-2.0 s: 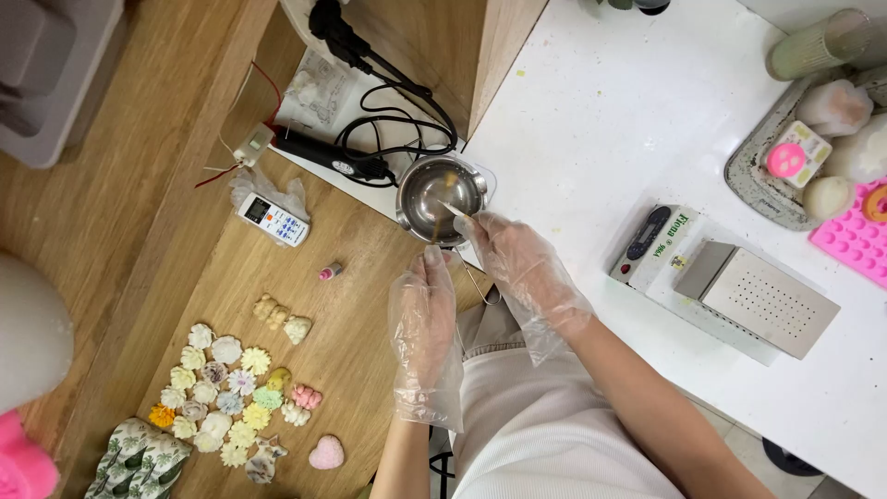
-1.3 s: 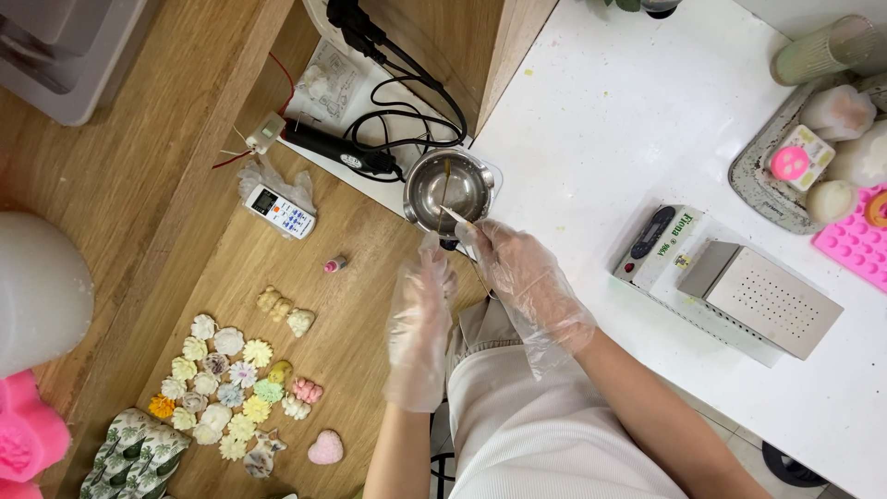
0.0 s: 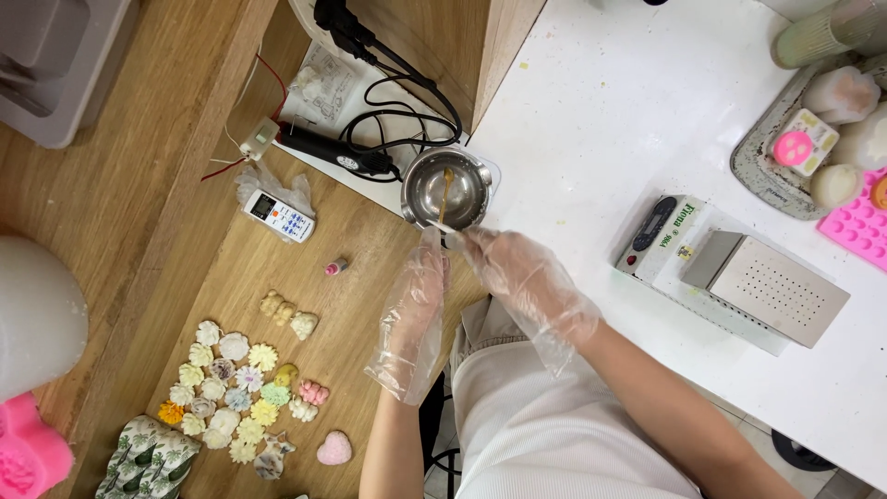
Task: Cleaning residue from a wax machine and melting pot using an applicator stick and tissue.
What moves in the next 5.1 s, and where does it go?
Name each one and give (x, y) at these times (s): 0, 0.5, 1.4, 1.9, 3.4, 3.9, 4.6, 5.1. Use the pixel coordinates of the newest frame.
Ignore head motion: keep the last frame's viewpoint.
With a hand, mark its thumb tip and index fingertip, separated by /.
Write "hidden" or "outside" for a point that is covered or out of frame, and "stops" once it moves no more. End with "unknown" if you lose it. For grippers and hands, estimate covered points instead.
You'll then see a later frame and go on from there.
yellow-handled applicator stick with white tip: (456, 234) (463, 209) (468, 222) (475, 219) (514, 204) (508, 228) (482, 249) (496, 263)
left hand: (432, 249)/(447, 254) (417, 265)/(430, 244) (444, 243)/(428, 265) (436, 230)/(439, 268) (448, 237)/(452, 263) (477, 276)/(455, 307) (490, 290)/(496, 285) (491, 293)/(495, 278)
right hand: (463, 240)/(469, 233) (467, 223)/(478, 228) (472, 227)/(494, 235) (479, 231)/(489, 223) (503, 204)/(516, 224) (513, 236)/(504, 246) (486, 251)/(508, 268) (512, 261)/(523, 279)

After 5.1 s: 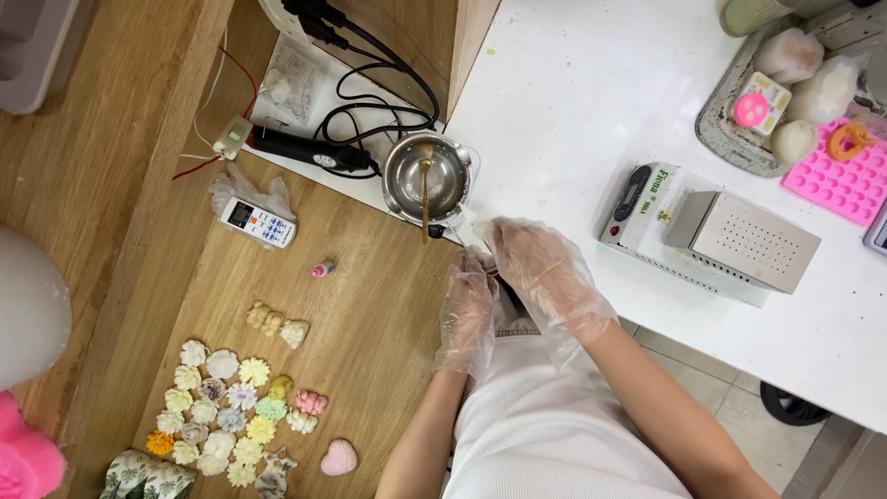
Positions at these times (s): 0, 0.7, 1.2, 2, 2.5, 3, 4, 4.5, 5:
yellow-handled applicator stick with white tip: (474, 233) (477, 216) (465, 215) (473, 215) (594, 291) (817, 358) (789, 294) stops
crumpled white tissue: hidden hidden hidden hidden (478, 260) (609, 299) hidden hidden hidden
left hand: (478, 273)/(480, 257) (494, 263)/(474, 244) (489, 274)/(469, 252) (503, 255)/(485, 238) (465, 254)/(465, 254) (603, 311)/(595, 290) (782, 269)/(756, 299) (806, 270)/(777, 302) (791, 272)/(772, 295)
right hand: (489, 228)/(503, 246) (484, 231)/(495, 228) (475, 221)/(493, 236) (475, 223)/(496, 239) (595, 297)/(592, 295) (827, 358)/(804, 353) (799, 322)/(793, 308) (794, 324)/(798, 306) (783, 316)/(791, 302)

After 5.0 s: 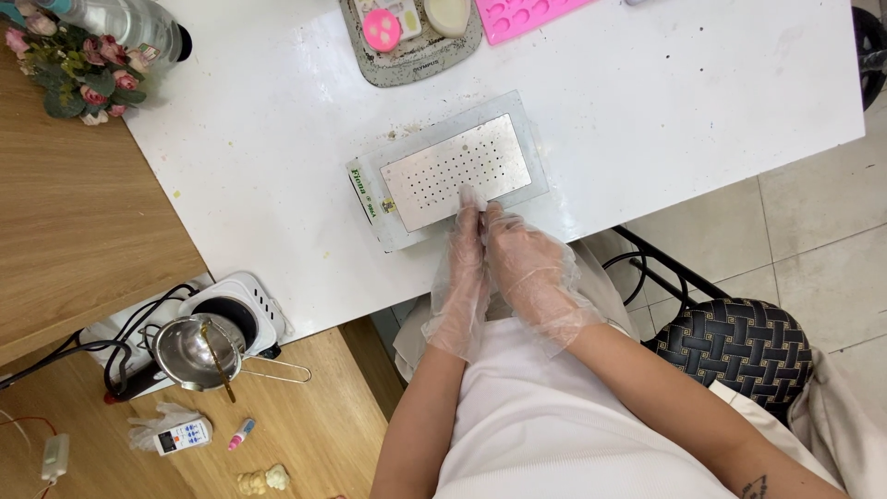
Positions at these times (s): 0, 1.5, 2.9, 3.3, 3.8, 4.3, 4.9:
yellow-handled applicator stick with white tip: (488, 212) (420, 258) (203, 393) (215, 394) (206, 399) (230, 415) (467, 230)
crumpled white tissue: hidden (440, 289) hidden hidden hidden (289, 389) (422, 337)
left hand: (468, 196)/(485, 217) (405, 247)/(425, 260) (283, 411)/(301, 398) (321, 380)/(334, 368) (310, 383)/(319, 373) (282, 405)/(298, 391) (418, 331)/(386, 291)
right hand: (498, 234)/(500, 211) (433, 274)/(435, 259) (216, 401)/(218, 385) (236, 406)/(233, 385) (204, 404)/(232, 390) (235, 420)/(245, 400) (470, 249)/(473, 218)

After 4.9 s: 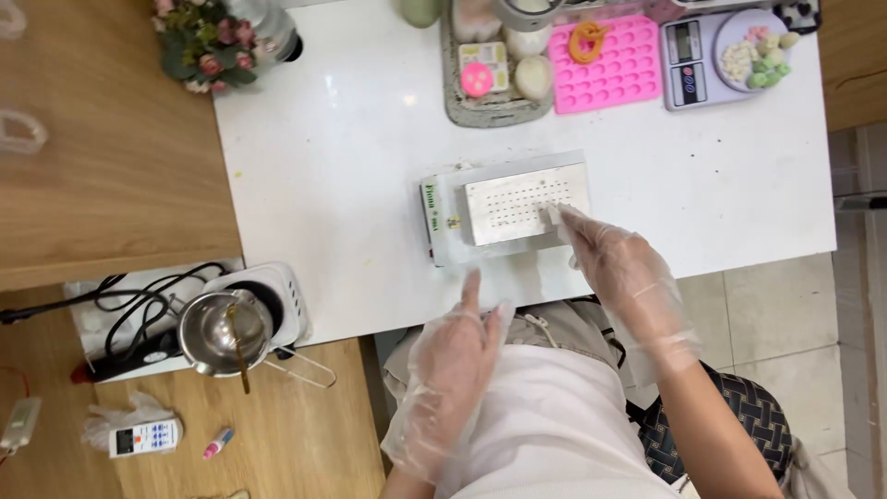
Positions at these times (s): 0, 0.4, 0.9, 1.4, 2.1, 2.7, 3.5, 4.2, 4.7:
yellow-handled applicator stick with white tip: (560, 220) (595, 186) (559, 178) (574, 164) (570, 168) (545, 172) (378, 236) (210, 307) (206, 305)
long gold spoon: (238, 349) (238, 349) (238, 349) (238, 349) (238, 349) (238, 349) (238, 349) (237, 310) (242, 306)
crumpled white tissue: (492, 319) hidden hidden hidden hidden hidden hidden (235, 363) (228, 362)
left hand: (493, 310)/(461, 275) (564, 237)/(519, 196) (551, 221)/(510, 168) (556, 221)/(513, 166) (555, 218)/(520, 164) (549, 216)/(520, 157) (404, 271)/(345, 232) (213, 350)/(216, 318) (207, 341)/(216, 307)
right hand: (564, 234)/(563, 213) (600, 198)/(599, 174) (565, 213)/(570, 165) (583, 189)/(581, 159) (592, 196)/(579, 164) (558, 208)/(552, 171) (401, 258)/(370, 223) (245, 315)/(223, 302) (226, 320)/(223, 303)

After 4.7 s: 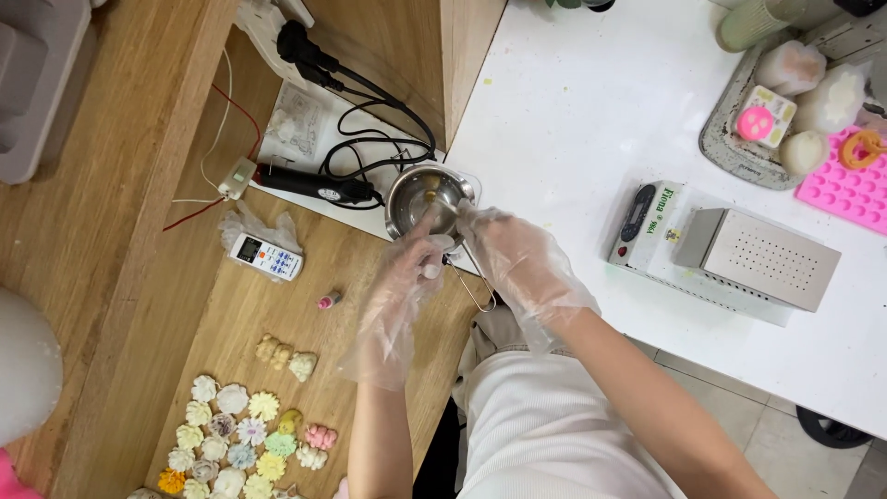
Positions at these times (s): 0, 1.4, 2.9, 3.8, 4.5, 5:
yellow-handled applicator stick with white tip: (455, 209) (458, 257) (667, 286) (809, 249) (775, 247) (771, 252)
left hand: (437, 242)/(441, 211) (469, 300)/(477, 307) (460, 296)/(464, 296) (785, 266)/(748, 227) (775, 267)/(748, 230) (759, 275)/(735, 232)
right hand: (468, 235)/(466, 216) (489, 275)/(471, 252) (686, 308)/(669, 295) (818, 268)/(810, 241) (783, 266)/(781, 245) (778, 274)/(783, 241)

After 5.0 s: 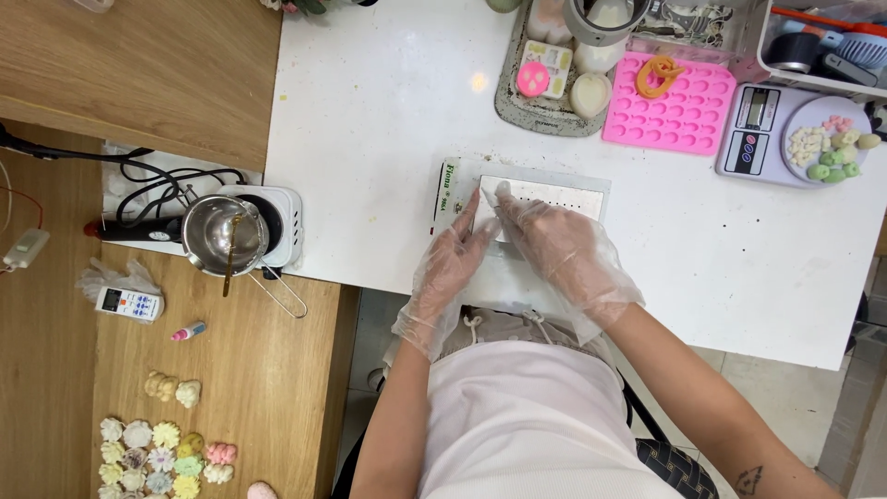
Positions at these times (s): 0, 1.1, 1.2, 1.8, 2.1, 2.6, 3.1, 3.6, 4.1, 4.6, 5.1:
yellow-handled applicator stick with white tip: (496, 202) (524, 226) (517, 231) (527, 217) (502, 213) (493, 202) (540, 238) (524, 234) (531, 199) (479, 215) (268, 237)
left hand: (492, 227)/(474, 191) (492, 251)/(470, 192) (497, 251)/(477, 194) (494, 258)/(477, 189) (491, 257)/(474, 189) (495, 258)/(477, 191) (502, 271)/(479, 206) (495, 273)/(479, 203) (498, 270)/(476, 200) (485, 264)/(468, 206) (237, 258)/(272, 228)
right hand: (507, 222)/(505, 189) (527, 243)/(532, 223) (520, 248)/(527, 217) (525, 231)/(539, 207) (504, 232)/(511, 214) (499, 226)/(506, 199) (542, 265)/(546, 228) (528, 264)/(533, 225) (536, 221)/(541, 187) (488, 240)/(485, 212) (285, 247)/(262, 224)

